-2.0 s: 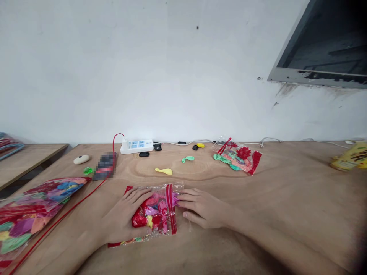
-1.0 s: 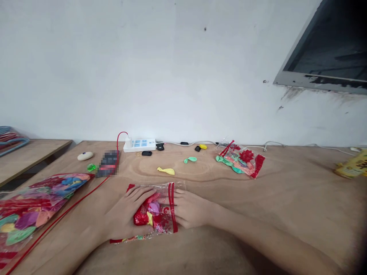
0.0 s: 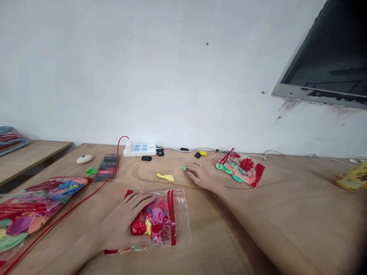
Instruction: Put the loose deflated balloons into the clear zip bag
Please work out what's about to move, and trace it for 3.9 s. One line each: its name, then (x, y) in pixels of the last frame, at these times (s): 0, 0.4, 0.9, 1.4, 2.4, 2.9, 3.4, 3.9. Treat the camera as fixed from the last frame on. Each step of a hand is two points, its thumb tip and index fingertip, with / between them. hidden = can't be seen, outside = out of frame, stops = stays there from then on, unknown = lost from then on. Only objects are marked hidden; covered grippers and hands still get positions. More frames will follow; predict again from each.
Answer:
clear red-printed zip bag full of balloons: (153, 221) (153, 221) (153, 220) (153, 220) (151, 219) (151, 220) (158, 202) (159, 198)
mint green balloon: (185, 168) (188, 167) (173, 166) (169, 173) hidden hidden hidden hidden
left hand: (148, 242)/(156, 199) (149, 240)/(156, 199) (148, 240)/(156, 198) (148, 240)/(156, 198) (149, 240)/(157, 199) (148, 243)/(157, 199) (148, 235)/(158, 199) (150, 228)/(160, 224)
right hand: (188, 172)/(184, 168) (191, 173)/(187, 172) (176, 173)/(172, 166) (173, 186)/(166, 180) (177, 223)/(163, 215) unknown

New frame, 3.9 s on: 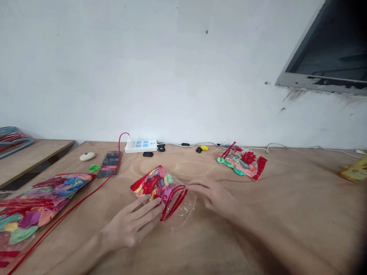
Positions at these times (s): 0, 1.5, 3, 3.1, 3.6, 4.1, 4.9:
clear red-printed zip bag full of balloons: (161, 192) (171, 199) (171, 187) (171, 187) (175, 189) (173, 188) (168, 190)
left hand: (153, 220)/(163, 216) (147, 214)/(160, 204) (160, 180)/(150, 189) (159, 179)/(150, 186) (178, 182)/(177, 174) (176, 184)/(174, 173) (178, 176)/(176, 172)
right hand: (204, 195)/(183, 188) (204, 217)/(190, 206) (184, 183)/(191, 190) (186, 183)/(190, 185) (185, 185)/(173, 178) (172, 196)/(175, 175) (176, 199)/(181, 177)

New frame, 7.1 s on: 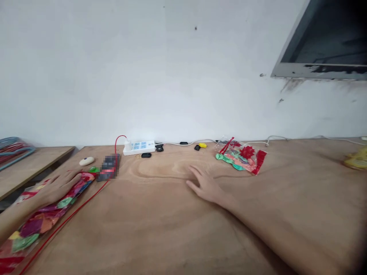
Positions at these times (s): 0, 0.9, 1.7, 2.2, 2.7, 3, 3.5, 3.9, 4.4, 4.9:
clear zip bag with red print: (245, 155) (172, 188) (159, 207) (161, 212) (160, 214) (161, 213) (162, 213) (161, 213) (162, 213) (159, 217)
pile of colorful balloons: (234, 160) (234, 160) (234, 160) (234, 160) (234, 160) (234, 160) (225, 165) (218, 167) (211, 171) (214, 180)
left hand: (82, 171)/(83, 174) (150, 190)/(158, 181) (160, 226)/(163, 187) (159, 241)/(166, 193) (156, 242)/(165, 195) (158, 233)/(163, 195) (158, 231)/(164, 195) (158, 230)/(165, 195) (157, 230)/(165, 195) (151, 237)/(161, 197)
right hand: (190, 181)/(190, 166) (193, 197)/(187, 200) (195, 210)/(187, 209) unknown

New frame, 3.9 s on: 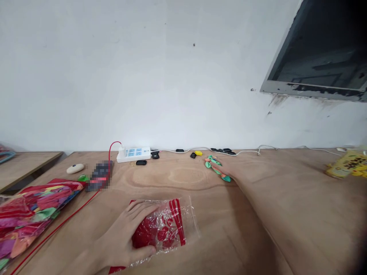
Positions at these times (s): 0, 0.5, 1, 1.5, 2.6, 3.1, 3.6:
clear zip bag with red print: (159, 229) (159, 229) (156, 234) stops
pile of colorful balloons: (215, 176) (208, 180) (211, 190) (214, 189) (214, 188) (214, 188) hidden
left hand: (153, 248)/(162, 207) (151, 247)/(161, 207) (144, 257)/(157, 209) (146, 263)/(157, 215) stops

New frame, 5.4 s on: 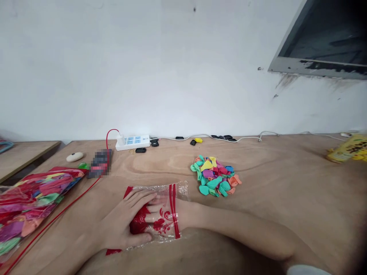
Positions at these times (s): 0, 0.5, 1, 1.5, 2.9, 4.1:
teal green balloon: (204, 189) (204, 189) (204, 189) (204, 189) (198, 192) (199, 183)
right hand: (149, 233)/(141, 223) (212, 182)/(205, 178) (205, 193)/(206, 197) (215, 176)/(213, 176) (205, 198)/(197, 193) (221, 179)/(200, 182)

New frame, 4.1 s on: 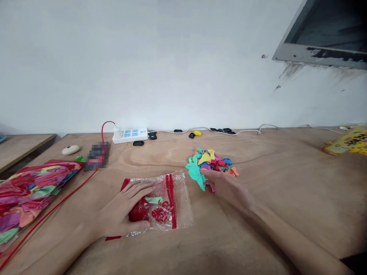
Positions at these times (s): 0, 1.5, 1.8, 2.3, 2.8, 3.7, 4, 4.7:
left hand: (148, 223)/(156, 188) (149, 224)/(152, 179) (148, 224)/(153, 182) stops
right hand: (219, 170)/(198, 174) (151, 218)/(143, 214) (193, 187)/(180, 181) (220, 179)/(209, 179) (220, 179)/(209, 179) (215, 167)/(206, 158) (213, 167)/(206, 163) (211, 176)/(202, 176)

